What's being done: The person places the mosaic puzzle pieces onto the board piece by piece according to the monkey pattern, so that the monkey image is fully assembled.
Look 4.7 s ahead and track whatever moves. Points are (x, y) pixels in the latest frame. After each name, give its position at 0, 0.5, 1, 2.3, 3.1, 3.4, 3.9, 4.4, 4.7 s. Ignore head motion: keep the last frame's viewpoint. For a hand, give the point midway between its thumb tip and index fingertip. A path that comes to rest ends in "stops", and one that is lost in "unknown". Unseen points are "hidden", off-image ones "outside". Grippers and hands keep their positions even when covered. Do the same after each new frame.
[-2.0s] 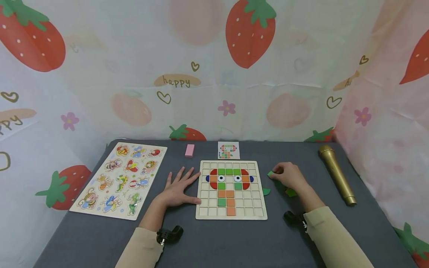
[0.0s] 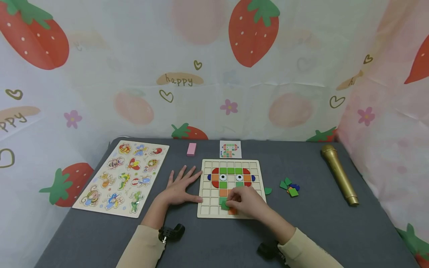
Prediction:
green quarter-circle tile: (268, 191) (268, 191) (268, 191) (268, 195) (258, 185) (247, 191) (240, 199) stops
right hand: (224, 199) (220, 203) (227, 200) (261, 192) (253, 182) (243, 186) (236, 194) (235, 197) (236, 198)

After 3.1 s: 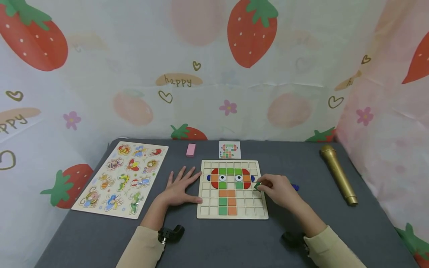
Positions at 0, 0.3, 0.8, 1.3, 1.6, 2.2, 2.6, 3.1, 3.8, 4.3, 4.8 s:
green quarter-circle tile: (257, 185) (247, 192) (239, 199) stops
light green square tile: (293, 192) (293, 192) (293, 192) (293, 192) (293, 192) (293, 192) (292, 192) (291, 191) (292, 191) (280, 182) (261, 179)
right hand: (252, 183) (242, 186) (235, 194) (235, 197) (235, 198) (247, 191) (264, 188) (284, 185) (283, 188) (271, 180) (257, 177)

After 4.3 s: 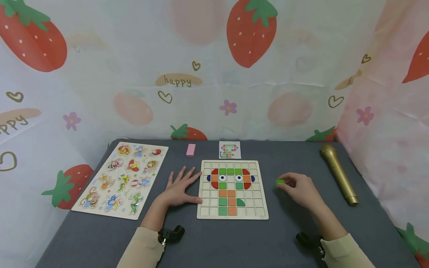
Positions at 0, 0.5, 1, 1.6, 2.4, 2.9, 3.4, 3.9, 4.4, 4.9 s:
light green square tile: (280, 182) (261, 179) (244, 182) (223, 193) (214, 201) stops
right hand: (271, 180) (257, 177) (240, 179) (221, 188) (211, 194) (210, 196) (217, 190) (236, 186) (260, 180) (275, 181)

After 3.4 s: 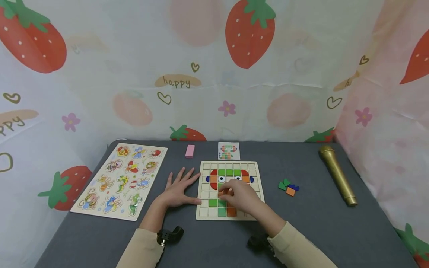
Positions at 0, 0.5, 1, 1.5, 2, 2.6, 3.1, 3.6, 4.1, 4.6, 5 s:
green quarter-circle tile: (282, 186) (282, 186) (282, 186) (281, 185) (277, 185) (272, 185) (261, 178) (244, 179) (232, 182) (216, 188) (213, 193)
right hand: (216, 191) (235, 187) (259, 181) (274, 182) (274, 185) (267, 183) (255, 177) (242, 176) (229, 178) (215, 183) (211, 188)

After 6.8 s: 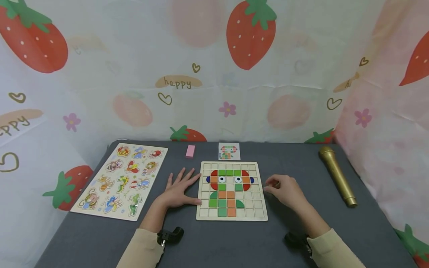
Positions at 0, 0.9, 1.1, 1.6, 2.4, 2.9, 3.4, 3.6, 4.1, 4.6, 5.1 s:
orange square tile: (290, 192) (290, 192) (290, 192) (285, 191) (261, 184) (248, 187) (236, 194) (229, 198) (218, 204) (213, 210) (212, 213)
right hand: (259, 183) (281, 189) (282, 189) (276, 191) (254, 181) (244, 184) (233, 189) (228, 193) (215, 198) (210, 203) (210, 204)

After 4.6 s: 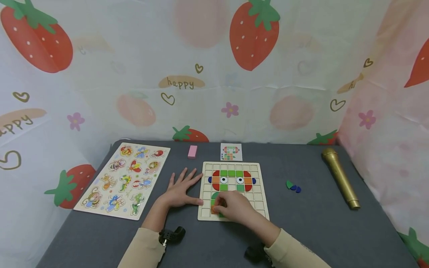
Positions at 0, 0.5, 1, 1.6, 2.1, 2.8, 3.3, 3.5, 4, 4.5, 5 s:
green quarter-circle tile: (289, 185) (289, 185) (289, 185) (289, 185) (289, 185) (288, 185) (283, 183) (278, 182) (263, 184) (247, 191) (229, 196)
right hand: (212, 204) (211, 205) (226, 196) (248, 184) (268, 177) (279, 182) (274, 181) (269, 181) (256, 181) (242, 186) (225, 193)

